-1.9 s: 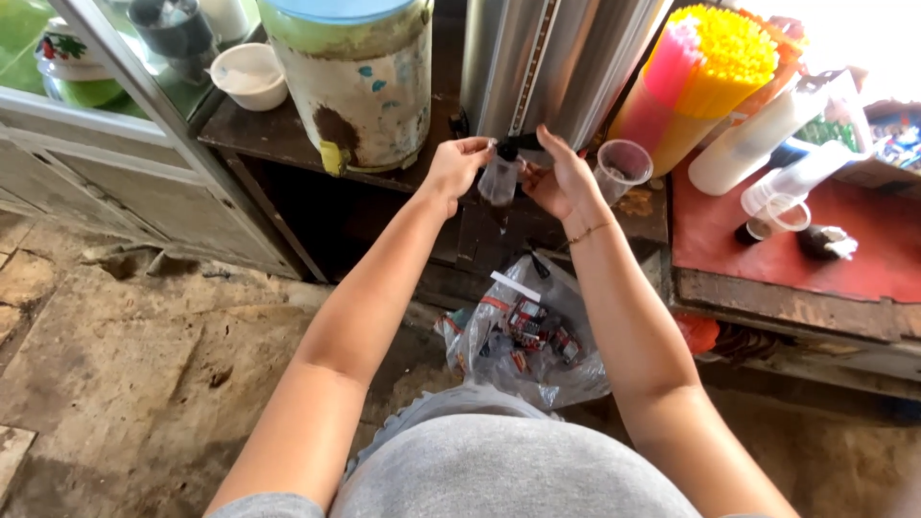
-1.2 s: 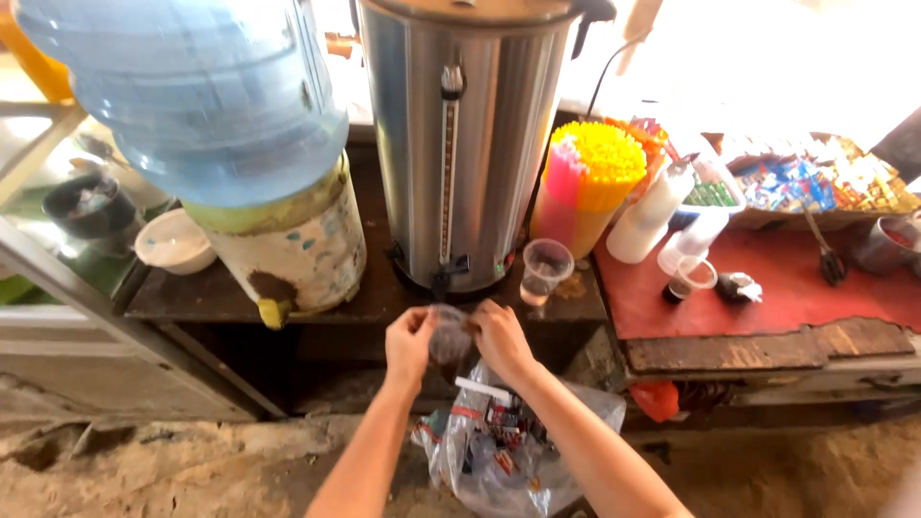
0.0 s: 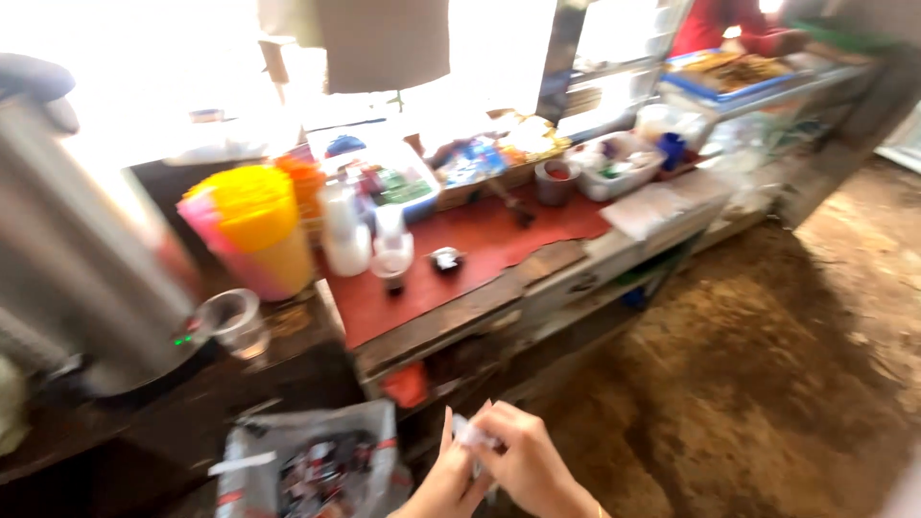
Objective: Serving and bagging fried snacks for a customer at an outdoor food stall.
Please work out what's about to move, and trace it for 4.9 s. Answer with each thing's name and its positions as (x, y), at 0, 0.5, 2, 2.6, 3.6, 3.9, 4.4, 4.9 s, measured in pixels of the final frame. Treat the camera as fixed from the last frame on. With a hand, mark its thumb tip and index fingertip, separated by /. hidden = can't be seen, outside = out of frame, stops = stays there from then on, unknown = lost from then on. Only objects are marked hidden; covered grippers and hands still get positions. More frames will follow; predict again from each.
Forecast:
small clear pouch of dark drink: (469, 437) (678, 382) (586, 113) (564, 148) (570, 120) (572, 120) (558, 120) (566, 125)
left hand: (496, 474)/(492, 430) (583, 432)/(594, 423) (548, 203)/(547, 205) (515, 233)/(509, 236) (529, 218)/(526, 212) (537, 221)/(519, 207) (520, 223)/(503, 217) (526, 229)/(525, 232)
right hand: (472, 442)/(478, 435) (592, 435)/(588, 415) (554, 193)/(558, 192) (527, 229)/(520, 221) (533, 215)/(530, 210) (539, 219)/(535, 213) (530, 208)/(526, 199) (531, 198)/(530, 193)

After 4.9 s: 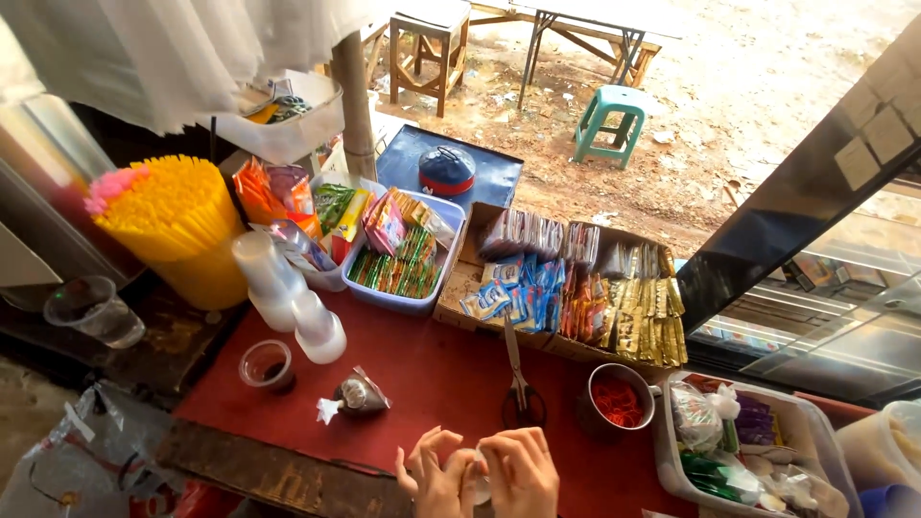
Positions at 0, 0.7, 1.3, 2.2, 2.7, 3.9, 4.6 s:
small clear pouch of dark drink: (476, 481) (435, 427) (421, 411) (421, 411) (421, 411) (418, 410) (362, 460)
thin translucent carrier bag: hidden hidden hidden (315, 259) (501, 456) (345, 462) (372, 471)
left hand: (473, 463)/(476, 463) (461, 468)/(469, 436) (435, 429)/(439, 419) (454, 485)/(458, 479) (437, 492)/(436, 471) (301, 499)/(307, 465) (339, 468)/(369, 456)
right hand: (485, 448)/(486, 443) (380, 288)/(374, 277) (184, 82)/(200, 68) (388, 344)/(388, 335) (555, 400)/(554, 390) (409, 432)/(406, 378) (369, 477)/(357, 439)

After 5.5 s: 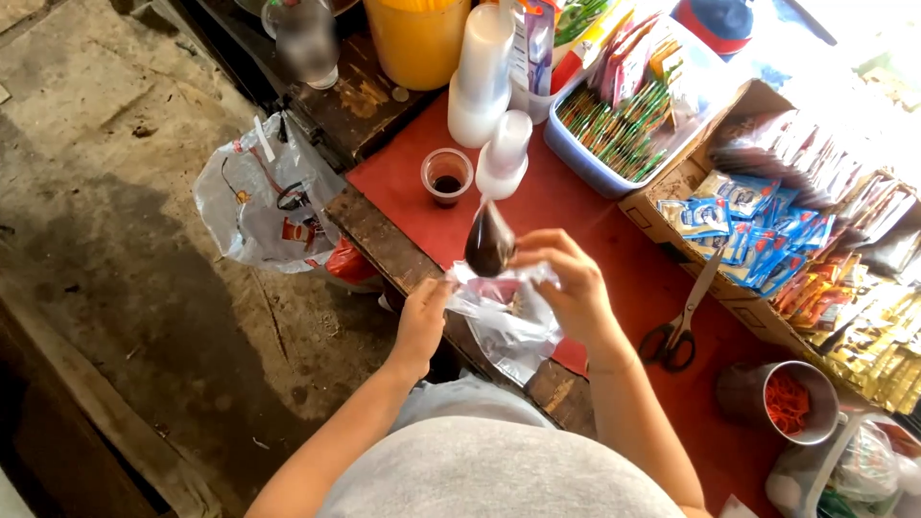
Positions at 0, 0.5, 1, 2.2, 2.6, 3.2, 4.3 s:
thin translucent carrier bag: (507, 319) (532, 338) (520, 327) stops
short stack of clear plastic cups: (504, 155) (504, 155) (541, 181) (572, 235) (574, 172) (531, 140) (531, 140)
few nested clear plastic cups: hidden hidden hidden (767, 265) (698, 281) (678, 275) (472, 217)
left hand: (451, 288)/(459, 293) (503, 306)/(522, 281) (492, 314)/(500, 278) (574, 273)/(564, 229) (587, 214)/(573, 165) (558, 203)/(523, 164) (434, 245)/(447, 242)
right hand: (527, 283)/(514, 261) (545, 228)/(554, 206) (550, 170)/(578, 123) (810, 282)/(840, 242) (750, 290)/(767, 251) (713, 289)/(735, 254) (525, 192)/(564, 119)

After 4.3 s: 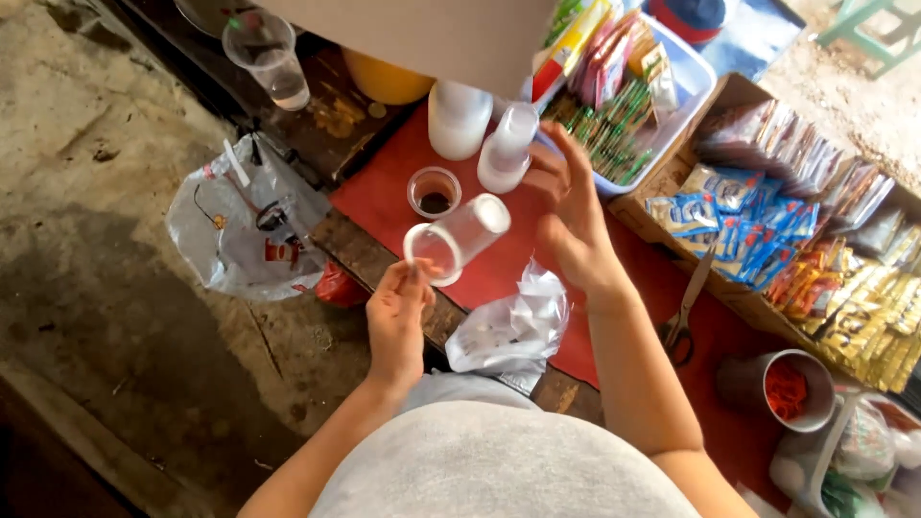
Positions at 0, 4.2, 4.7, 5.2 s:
right hand: (509, 214)/(542, 137) outside outside outside

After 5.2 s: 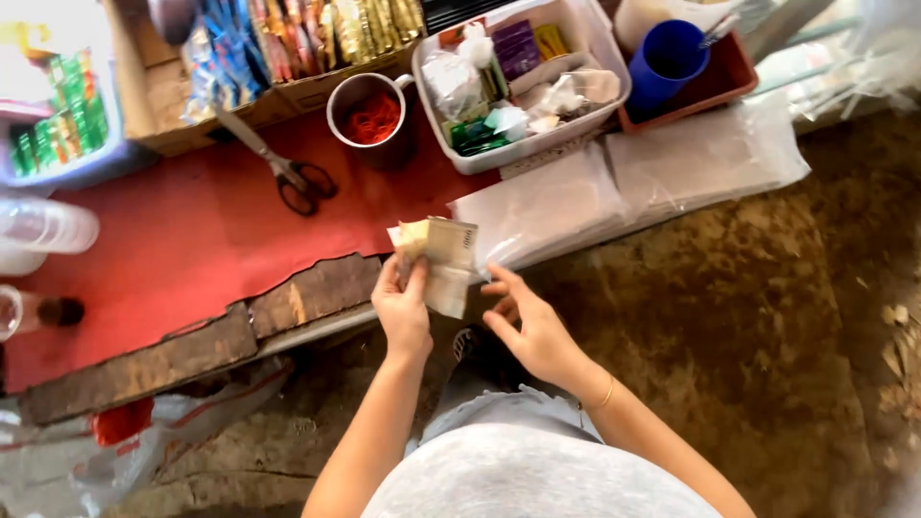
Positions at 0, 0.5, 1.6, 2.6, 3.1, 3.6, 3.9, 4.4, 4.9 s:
folded banknotes: (436, 259) (368, 235) hidden hidden hidden (384, 210) stops
left hand: (424, 258)/(422, 247) (342, 232)/(272, 234) outside outside outside outside outside outside outside
right hand: (490, 318)/(492, 267) (647, 312)/(635, 267) outside unknown

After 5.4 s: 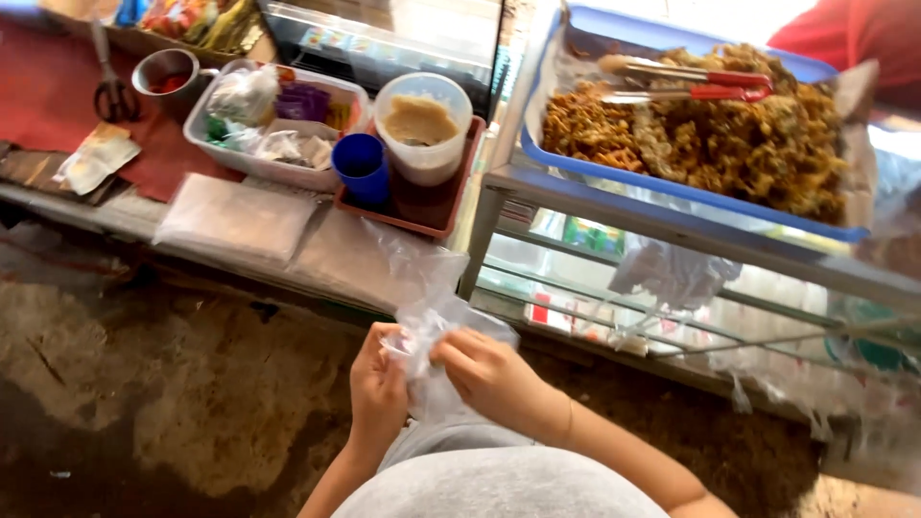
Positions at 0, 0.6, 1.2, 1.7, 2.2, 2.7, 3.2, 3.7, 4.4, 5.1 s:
thin translucent snack bag: (439, 353) (527, 368) (585, 290) (561, 277) (558, 254) (556, 260) (556, 255) (503, 258) (570, 322) (583, 329)
metal tongs with red handle: (685, 82) (664, 87) (747, 91) (737, 98) (742, 94) (719, 102) (658, 223) (636, 273) (643, 300) (798, 202)
golden fried fritter: hidden hidden hidden hidden (658, 96) (649, 80) (578, 167) (529, 240) (536, 347) (568, 328)
golden fried fritter: hidden hidden hidden hidden hidden hidden hidden (777, 153) (777, 153) (734, 166)
left hand: (407, 350)/(411, 340) (492, 373)/(486, 356) (529, 327)/(541, 300) (539, 307)/(549, 270) (518, 281)/(522, 249) (524, 279)/(525, 245) (538, 258)/(528, 204) (504, 237)/(473, 185) (566, 286)/(571, 262) (577, 307)/(560, 277)
right hand: (459, 367)/(443, 356) (687, 100)/(668, 54) (754, 113)/(756, 97) (745, 101)/(765, 128) (748, 103)/(784, 126) (728, 121)/(747, 132) (665, 265)/(669, 254) (639, 309)/(647, 292) (661, 328)/(668, 310) (819, 222)/(823, 253)

